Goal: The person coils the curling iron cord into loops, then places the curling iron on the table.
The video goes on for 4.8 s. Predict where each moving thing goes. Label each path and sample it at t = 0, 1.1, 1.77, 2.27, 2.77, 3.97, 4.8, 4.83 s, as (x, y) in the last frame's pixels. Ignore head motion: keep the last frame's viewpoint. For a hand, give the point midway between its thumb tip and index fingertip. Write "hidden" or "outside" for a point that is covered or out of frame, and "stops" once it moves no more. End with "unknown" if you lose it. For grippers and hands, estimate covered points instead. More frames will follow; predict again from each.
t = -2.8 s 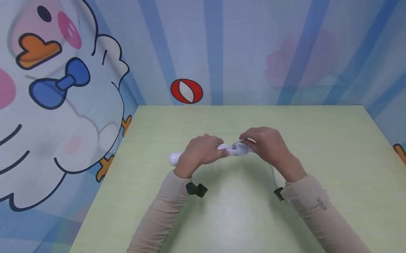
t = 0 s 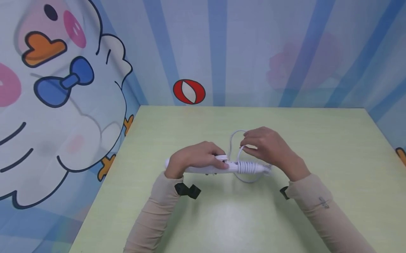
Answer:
white curling iron with cord: (222, 167) (216, 148) (212, 137) (223, 140) (231, 154) (222, 164) (218, 141) (219, 141)
left hand: (223, 164) (217, 146) (214, 137) (223, 140) (229, 153) (225, 162) (221, 139) (221, 139)

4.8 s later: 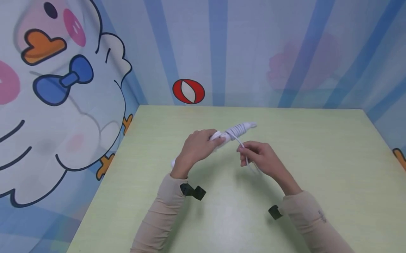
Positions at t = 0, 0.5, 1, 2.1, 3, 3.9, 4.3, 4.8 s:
white curling iron with cord: (218, 141) (223, 143) (231, 156) (233, 178) (221, 159) (217, 136) (226, 145) (231, 161)
left hand: (220, 139) (225, 141) (228, 154) (231, 174) (224, 157) (219, 134) (226, 143) (229, 159)

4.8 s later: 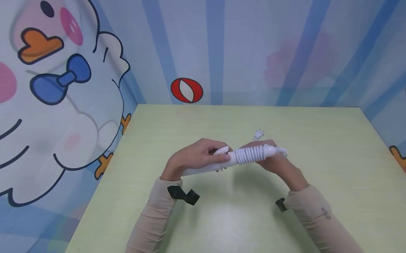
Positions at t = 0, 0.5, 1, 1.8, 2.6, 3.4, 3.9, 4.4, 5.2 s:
white curling iron with cord: (230, 159) (230, 172) (223, 168) (218, 141) (230, 159) (234, 183) stops
left hand: (227, 158) (230, 170) (227, 166) (222, 140) (229, 157) (237, 181) stops
right hand: (241, 151) (241, 145) (239, 143) (237, 154) (239, 158) (242, 173) (240, 171) stops

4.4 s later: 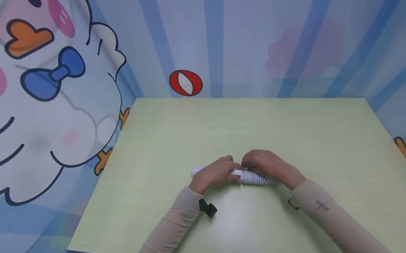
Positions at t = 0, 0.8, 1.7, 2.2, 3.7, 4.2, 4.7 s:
right hand: (241, 165) (242, 162) (242, 162) (245, 156) (247, 166) stops

